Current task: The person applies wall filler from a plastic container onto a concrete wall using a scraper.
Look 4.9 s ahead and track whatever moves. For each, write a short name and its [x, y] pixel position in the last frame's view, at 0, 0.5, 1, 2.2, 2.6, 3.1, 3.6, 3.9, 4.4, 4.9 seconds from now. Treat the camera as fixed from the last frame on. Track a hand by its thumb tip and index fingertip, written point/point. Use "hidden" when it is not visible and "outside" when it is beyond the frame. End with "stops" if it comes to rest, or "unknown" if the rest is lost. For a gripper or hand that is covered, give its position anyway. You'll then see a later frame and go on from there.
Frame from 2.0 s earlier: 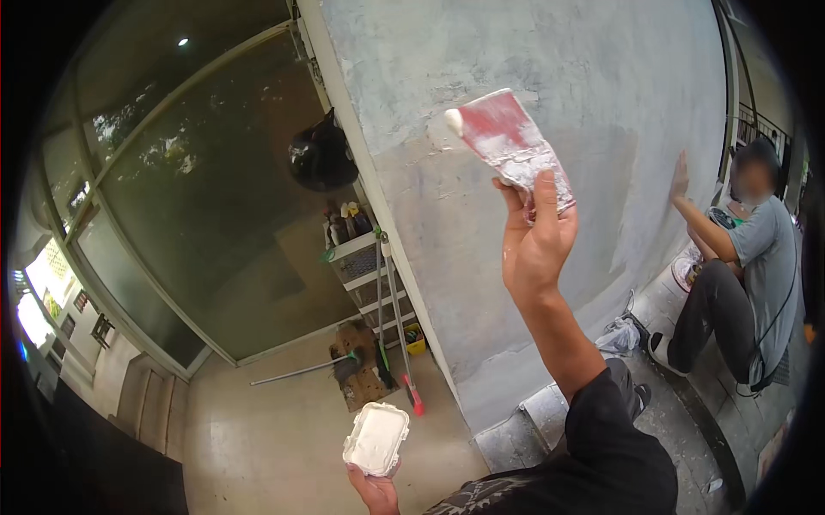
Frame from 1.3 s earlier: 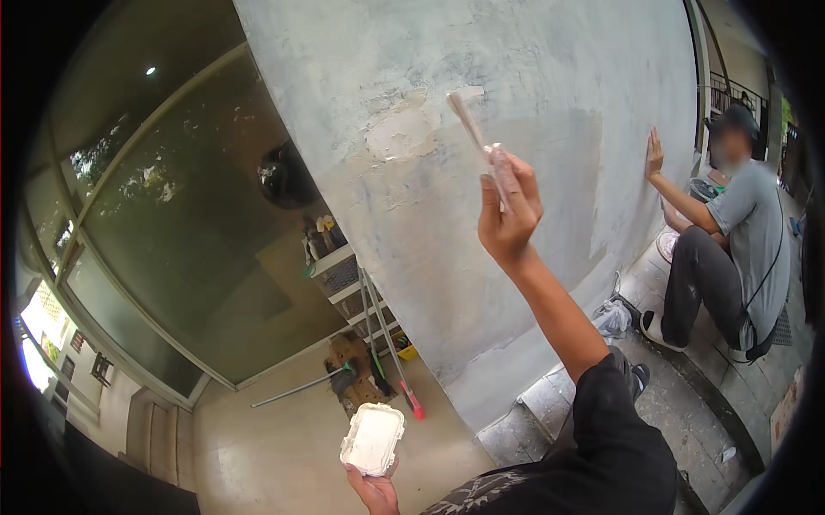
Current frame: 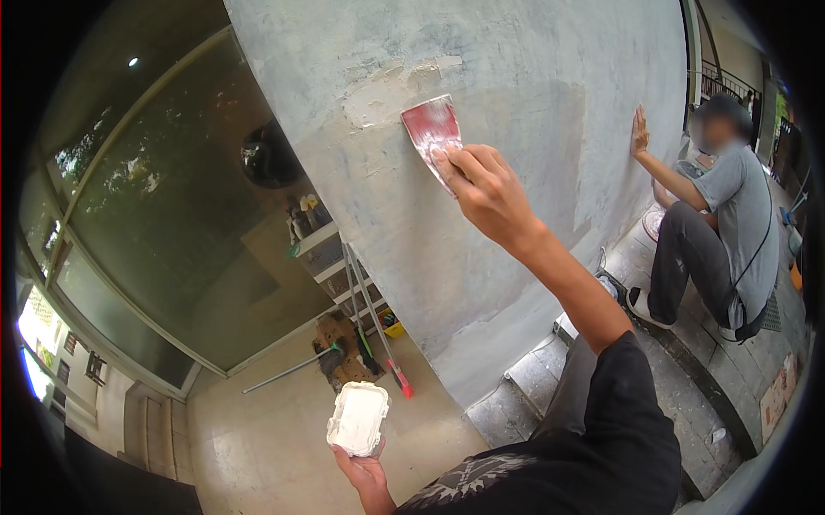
red filler-stained scraper: [438, 143] [434, 99] [465, 88] [471, 100] [461, 85] [458, 128] [450, 66] [455, 122] [427, 112] [396, 137]
left hand: [329, 447]/[335, 425] [331, 449]/[338, 427] [328, 443]/[336, 422] [338, 433]/[346, 413] [339, 434]/[348, 415] [336, 433]/[344, 414] [337, 432]/[346, 414] [336, 432]/[345, 414] [335, 437]/[344, 419] [341, 440]/[351, 420]
right hand: [457, 174]/[444, 152] [451, 131]/[434, 110] [483, 119]/[466, 98] [495, 120]/[476, 104] [486, 111]/[463, 100] [478, 155]/[460, 137] [473, 91]/[452, 74] [486, 138]/[465, 124] [452, 140]/[434, 129] [418, 171]/[400, 151]

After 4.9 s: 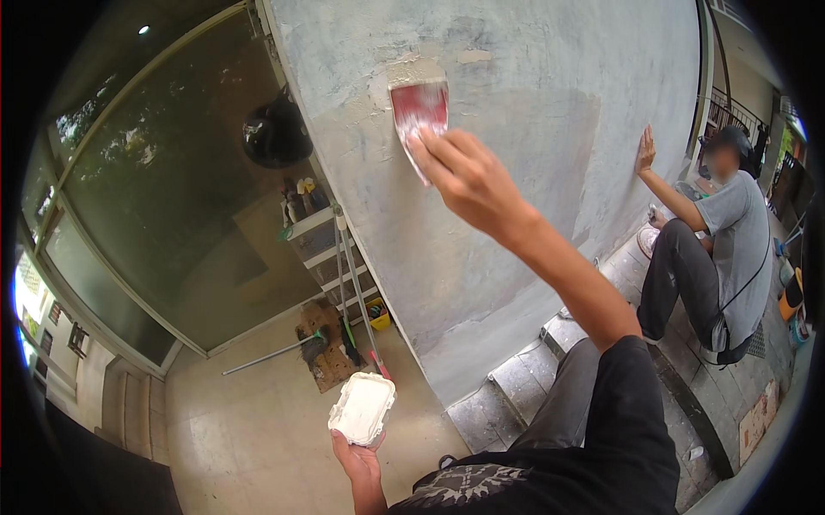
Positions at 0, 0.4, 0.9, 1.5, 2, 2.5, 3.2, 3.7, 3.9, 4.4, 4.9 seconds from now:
red filler-stained scraper: [421, 125] [441, 65] [430, 133] [430, 177] [407, 122] [405, 105] [415, 142] [409, 98] [439, 170] [416, 118] [413, 102]
right hand: [439, 162]/[425, 140] [466, 103]/[447, 83] [461, 156]/[439, 140] [450, 209]/[428, 188] [432, 159]/[400, 141] [429, 151]/[407, 130] [441, 179]/[415, 158] [435, 144]/[408, 122] [462, 206]/[437, 185] [442, 163]/[414, 141] [442, 148]/[412, 128]

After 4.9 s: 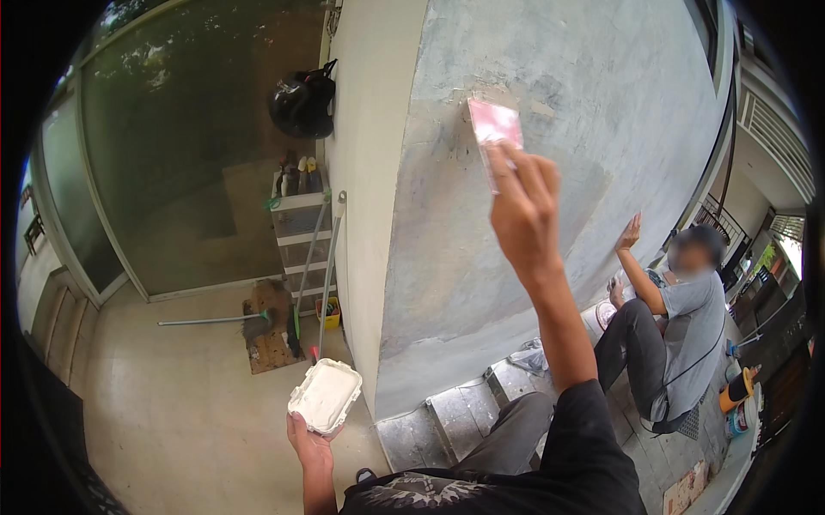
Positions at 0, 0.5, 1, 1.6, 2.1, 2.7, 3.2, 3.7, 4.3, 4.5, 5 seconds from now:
red filler-stained scraper: [498, 134] [464, 302] [417, 384] [415, 392] [409, 397] [407, 387] [422, 370] [440, 361] [434, 366] stops
white plastic filler container: [325, 397] [335, 394] [361, 407] [375, 410] [380, 399] [377, 391] [381, 389] [384, 394] [377, 400] [374, 404] [372, 414]
left hand: [293, 413]/[299, 398] [310, 410]/[304, 394] [339, 421]/[329, 397] [360, 425]/[345, 395] [370, 411]/[354, 392] [366, 399]/[351, 388] [358, 395]/[355, 384] [354, 402]/[353, 390] [342, 411]/[344, 395] [340, 415]/[342, 397] [337, 427]/[340, 403]
right hand: [503, 180]/[491, 154] [481, 317]/[479, 303] [431, 380]/[430, 376] [423, 384]/[427, 385] [420, 385]/[418, 391] [427, 379]/[420, 382] [444, 369]/[437, 370] [461, 364]/[457, 363] [455, 370]/[451, 368] stops

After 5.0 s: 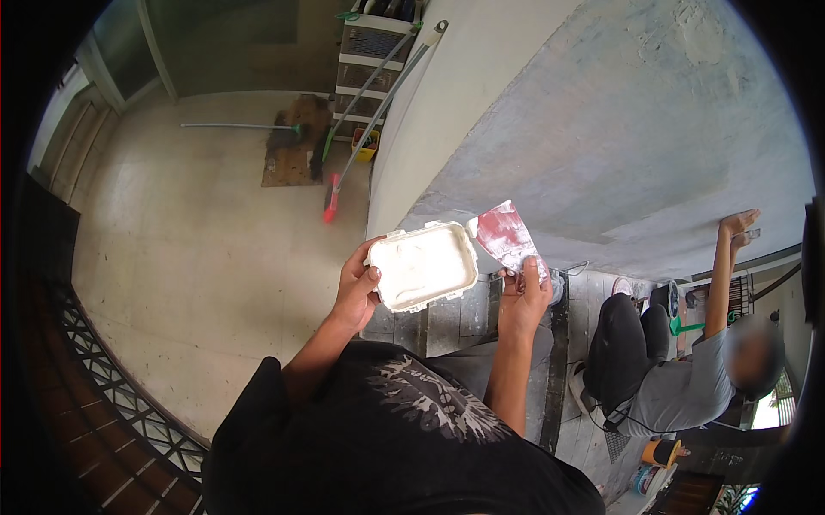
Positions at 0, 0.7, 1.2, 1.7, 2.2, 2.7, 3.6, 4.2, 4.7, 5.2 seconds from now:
red filler-stained scraper: [511, 241] [514, 233] [589, 118] [656, 75] [687, 38] [715, 65] [626, 61] [656, 41] [655, 26] [689, 24]
white plastic filler container: [421, 265] [378, 262] [321, 253] [330, 236] [335, 229] [325, 228] [330, 236] [334, 234] [330, 235] [338, 228]
left hand: [376, 267]/[383, 237] [332, 266]/[345, 239] [281, 261]/[298, 242] [282, 247]/[302, 222] [285, 237]/[303, 216] [276, 238]/[295, 215] [285, 245]/[302, 223] [287, 243]/[306, 222] [283, 243]/[301, 220] [292, 236]/[309, 214]
right hand: [532, 259]/[527, 251] [540, 264]/[533, 253] [562, 154]/[586, 139] [631, 113]/[655, 97] [648, 29]/[668, 17] [683, 85]/[703, 65] [599, 93]/[615, 67] [640, 77]/[645, 55] [622, 62]/[640, 37] [646, 75]/[674, 42]

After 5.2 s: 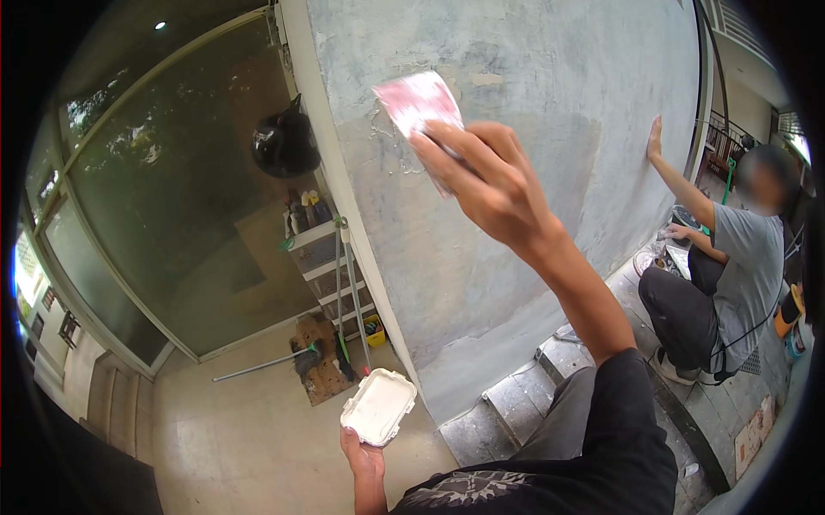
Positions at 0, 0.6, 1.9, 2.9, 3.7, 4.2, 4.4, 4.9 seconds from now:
red filler-stained scraper: [424, 113] [442, 161] [405, 163] [444, 188] [490, 331] [511, 339] [497, 342] [486, 354]
white plastic filler container: [378, 407] [372, 410] [373, 411] [376, 410] [399, 399] [451, 372] [437, 388] [432, 385]
left hand: [345, 427]/[351, 408] [341, 431]/[347, 412] [340, 432]/[346, 412] [341, 429]/[347, 411] [368, 414]/[372, 399] [409, 396]/[410, 385] [410, 397]/[407, 385] [411, 405]/[397, 379]
right hand: [442, 175]/[424, 146] [457, 206]/[443, 179] [426, 207]/[405, 183] [456, 223]/[439, 197] [498, 345]/[497, 331] [521, 348]/[521, 336] [509, 345]/[508, 336] [502, 347]/[500, 342]

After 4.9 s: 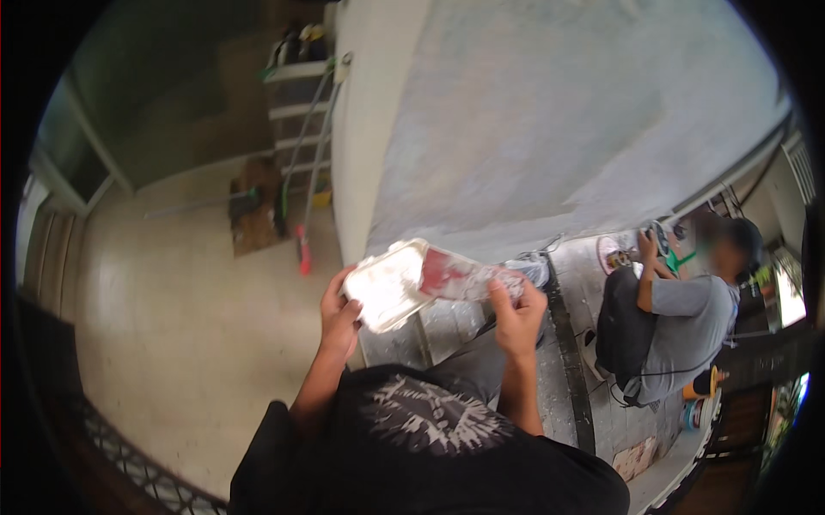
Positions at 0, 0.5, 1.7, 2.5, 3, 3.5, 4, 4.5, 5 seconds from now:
red filler-stained scraper: [469, 279] [468, 285] [432, 319] [421, 312] [466, 277] [467, 286] [476, 277] [480, 274] [489, 282]
white plastic filler container: [389, 285] [394, 297] [398, 316] [391, 293] [397, 296] [404, 293] stops
left hand: [360, 302]/[350, 265] [371, 310]/[356, 273] [386, 334]/[370, 295] [390, 310]/[363, 287] [373, 306]/[362, 287] [372, 305]/[367, 279] [378, 305]/[369, 278] [375, 311]/[370, 280] [374, 314]/[368, 278]
right hand: [491, 281]/[488, 273] [482, 286]/[484, 281] [444, 310]/[445, 311] [444, 308]/[438, 309] [493, 286]/[489, 281] [488, 306]/[495, 295] [497, 296]/[498, 288] [504, 288]/[500, 283] [513, 294]/[509, 289]

